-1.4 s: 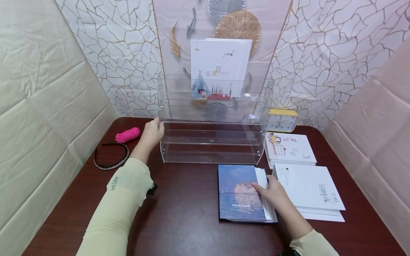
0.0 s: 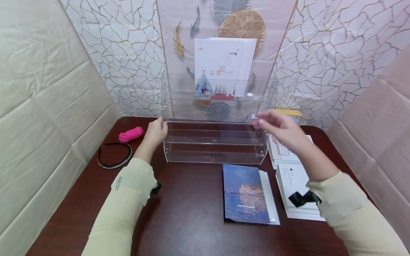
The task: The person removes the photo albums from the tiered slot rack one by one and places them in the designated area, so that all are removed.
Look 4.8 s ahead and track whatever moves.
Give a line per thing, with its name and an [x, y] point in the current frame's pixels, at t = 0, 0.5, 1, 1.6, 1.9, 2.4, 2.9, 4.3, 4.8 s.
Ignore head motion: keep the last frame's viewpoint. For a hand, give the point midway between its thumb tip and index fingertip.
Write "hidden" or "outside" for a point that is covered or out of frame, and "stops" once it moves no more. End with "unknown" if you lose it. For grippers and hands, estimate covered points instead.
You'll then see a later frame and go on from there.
white photo album with teepee illustration: [223, 69] [223, 69] [223, 69] [223, 69] [223, 69] [218, 64] [219, 55] [220, 59] [203, 124]
right hand: [260, 120] [270, 66] [252, 61] [243, 67] [243, 65] [239, 57] [240, 43] [248, 59] [226, 120]

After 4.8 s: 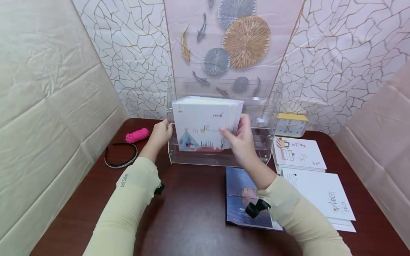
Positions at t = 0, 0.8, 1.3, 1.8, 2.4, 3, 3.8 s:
white photo album with teepee illustration: [206, 127] [200, 162] [197, 175] [192, 190] stops
right hand: [229, 123] [220, 154] [218, 164] [216, 177] [212, 181] [209, 186] unknown

